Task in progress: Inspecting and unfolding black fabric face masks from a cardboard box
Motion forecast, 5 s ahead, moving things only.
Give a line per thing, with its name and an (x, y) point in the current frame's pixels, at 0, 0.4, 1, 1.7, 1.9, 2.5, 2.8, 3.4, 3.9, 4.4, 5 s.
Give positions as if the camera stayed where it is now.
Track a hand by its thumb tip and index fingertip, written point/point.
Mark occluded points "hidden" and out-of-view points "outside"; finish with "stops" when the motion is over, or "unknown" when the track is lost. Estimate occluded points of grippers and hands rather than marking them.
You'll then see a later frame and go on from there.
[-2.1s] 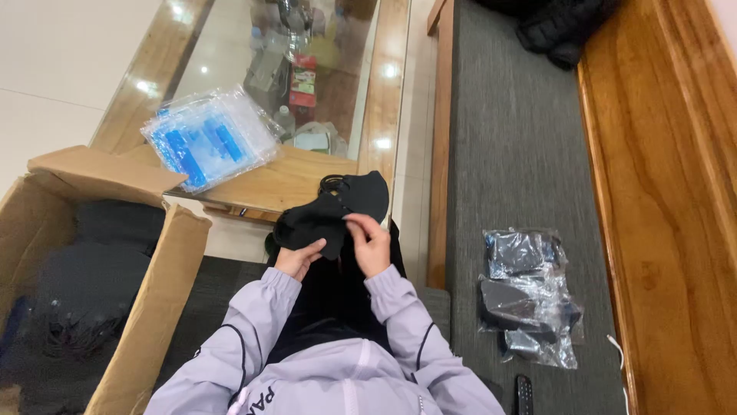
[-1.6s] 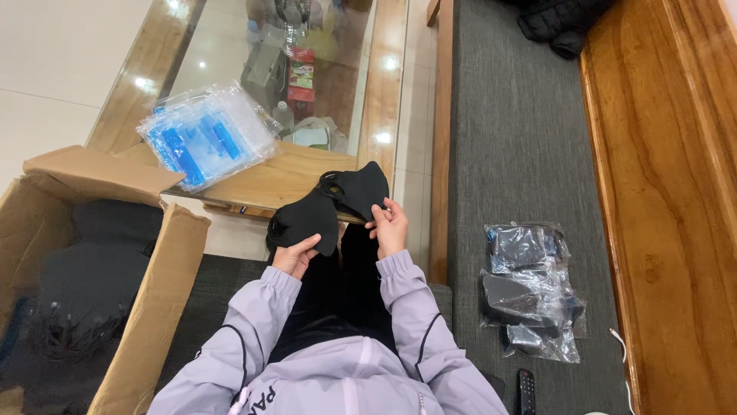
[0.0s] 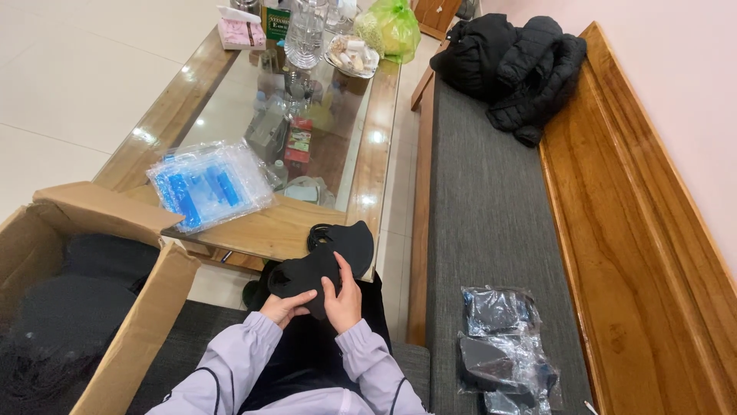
stack of black face masks: (304, 277) (305, 282) (305, 282) (293, 274) (294, 276) (289, 268) (290, 268) (293, 274) (297, 277) (303, 281) (308, 290)
black fabric face mask: hidden hidden hidden (306, 261) (308, 261) (347, 237) (347, 242) stops
left hand: (318, 296)/(306, 275) (321, 299)/(310, 280) (326, 296)/(314, 282) (319, 289)/(301, 269) (316, 292)/(300, 272) (304, 281)/(295, 285) (304, 282)/(295, 286) (305, 296)/(297, 279) (310, 296)/(299, 276) (313, 297)/(302, 278) (323, 309)/(313, 292)
right hand: (325, 278)/(335, 251) (328, 268)/(332, 248) (326, 270)/(329, 271) (319, 284)/(320, 276) (322, 284)/(318, 278) (355, 260)/(358, 257) (358, 262)/(365, 255) (358, 263)/(367, 249) (339, 273)/(343, 258) (333, 287)/(344, 263) (330, 289)/(341, 259)

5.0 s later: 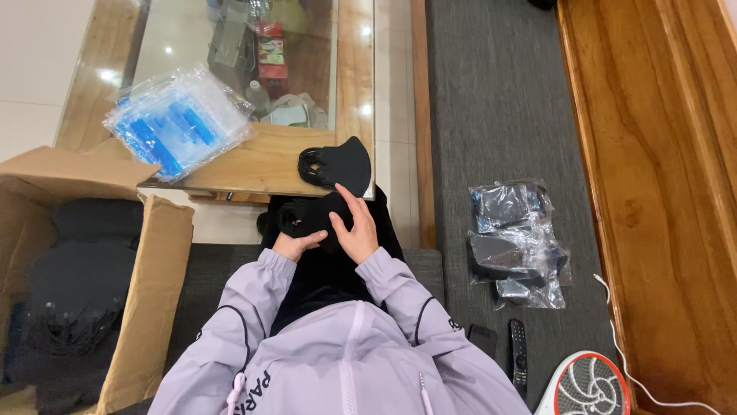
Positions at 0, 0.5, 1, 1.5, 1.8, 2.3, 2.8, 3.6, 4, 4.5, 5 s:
stack of black face masks: (311, 218) (310, 221) (302, 210) (294, 209) (294, 207) (297, 207) (302, 206) (305, 212) (307, 216) (303, 213) (295, 213)
black fabric face mask: hidden hidden (310, 197) (337, 169) (346, 165) (347, 164) (345, 164) (339, 164) stops
left hand: (331, 233)/(319, 219) (333, 234)/(319, 225) (323, 223)/(306, 207) (308, 223)/(299, 211) (310, 222)/(298, 208) (312, 220)/(303, 209) (316, 221)/(304, 205) (325, 224)/(308, 207) (331, 227)/(319, 214) (327, 223)/(314, 209) (321, 221)/(304, 205)
right hand: (332, 215)/(336, 183) (330, 209)/(333, 204) (329, 219)/(328, 211) (352, 185)/(353, 181) (364, 179)/(370, 173) (366, 181)/(379, 165) (359, 178)/(373, 165) (328, 208)/(332, 176) (323, 197)/(319, 179) (320, 205)/(321, 197) (328, 211)/(325, 204)

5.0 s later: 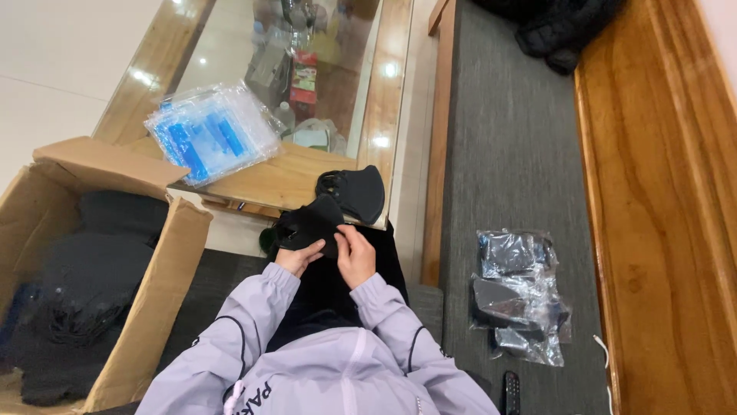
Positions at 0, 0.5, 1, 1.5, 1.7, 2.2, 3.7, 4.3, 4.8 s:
black fabric face mask: (317, 218) (358, 189) (358, 190) (358, 190) (358, 188) (358, 186) (358, 186) (358, 186) hidden
black fabric face mask: hidden hidden hidden hidden hidden hidden (312, 213) (326, 210) (360, 187)
right hand: (337, 234)/(336, 227) (374, 205)/(379, 203) (375, 205)/(387, 195) (371, 207)/(377, 194) (372, 205)/(379, 192) (352, 213)/(360, 197) (334, 231)/(336, 222) (354, 211)/(355, 204) (378, 197)/(383, 191)

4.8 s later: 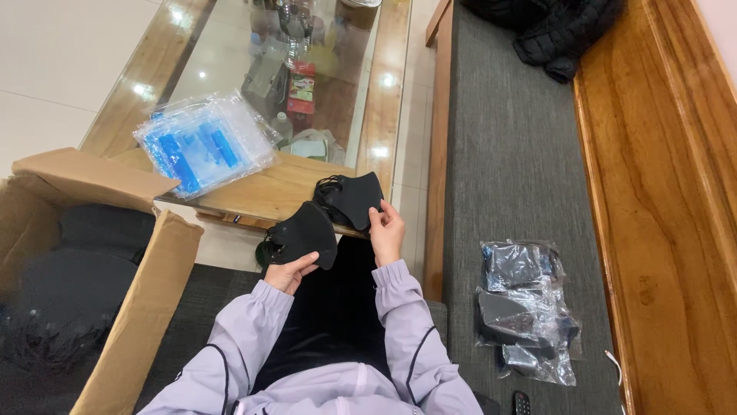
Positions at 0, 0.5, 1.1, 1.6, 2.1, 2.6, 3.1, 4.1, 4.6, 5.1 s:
black fabric face mask: hidden hidden hidden hidden hidden hidden hidden (306, 233) (329, 207) (352, 201)
left hand: (316, 258)/(308, 241) (317, 260)/(307, 242) (321, 259)/(311, 240) (323, 259)/(312, 238) (326, 259)/(316, 238) (331, 263)/(322, 244) (329, 262)/(322, 245) (326, 257)/(316, 240) (320, 256)/(308, 239) (317, 256)/(307, 241)
right hand: (373, 209)/(378, 203) (376, 210)/(386, 198) (357, 219)/(359, 204) (355, 217)/(358, 199) (325, 239)/(332, 212) (333, 230)/(329, 215) (327, 234)/(322, 232) (329, 243)/(331, 237) (350, 225)/(352, 220) (370, 216)/(375, 208)

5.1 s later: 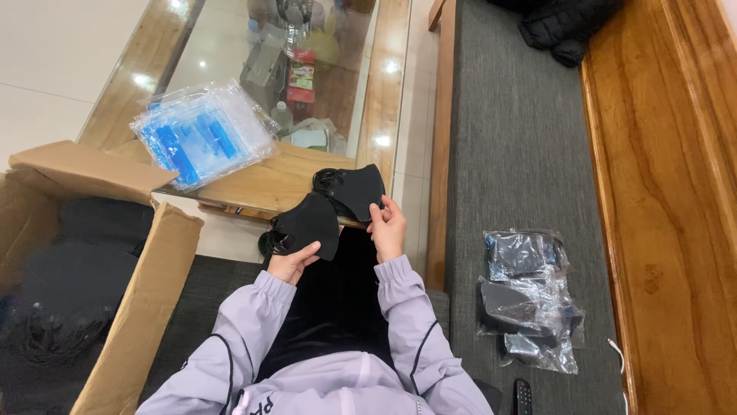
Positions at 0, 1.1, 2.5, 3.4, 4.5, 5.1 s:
black fabric face mask: hidden hidden hidden (317, 216) (355, 188) (353, 189)
left hand: (321, 246)/(310, 231) (323, 244)/(312, 229) (332, 251)/(322, 245) (323, 244)/(312, 226) stops
right hand: (373, 206)/(378, 198) (374, 205)/(378, 191) (333, 222)/(338, 221) (335, 226)/(335, 218) (373, 202)/(386, 186) (369, 202)/(377, 189)

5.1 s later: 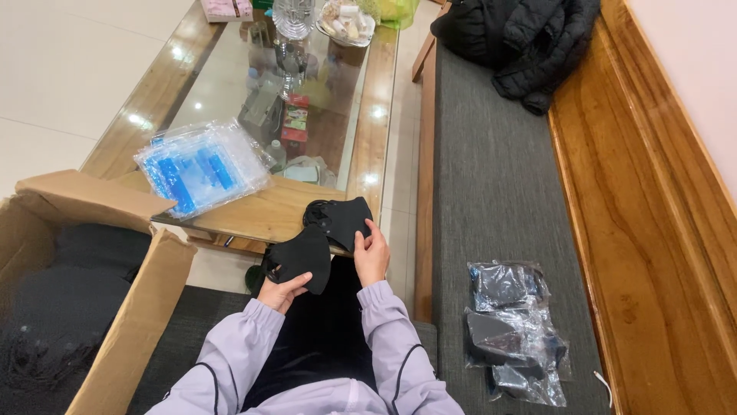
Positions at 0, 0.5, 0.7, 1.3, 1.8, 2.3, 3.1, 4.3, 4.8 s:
black fabric face mask: hidden hidden hidden hidden hidden (306, 246) (343, 222) stops
left hand: (313, 276)/(302, 257) (315, 276)/(304, 256) (317, 276)/(306, 256) (323, 279)/(311, 271) (319, 278)/(309, 268) (315, 275)/(301, 256) (308, 274)/(295, 261) (312, 274)/(301, 256) (312, 276)/(303, 260)
right hand: (358, 234)/(366, 221) (353, 237)/(362, 224) (319, 257)/(331, 235) (329, 250)/(332, 231) (322, 251)/(329, 252) (318, 263)/(316, 256) (358, 236)/(369, 224) (355, 237)/(363, 220) (356, 237)/(364, 220)

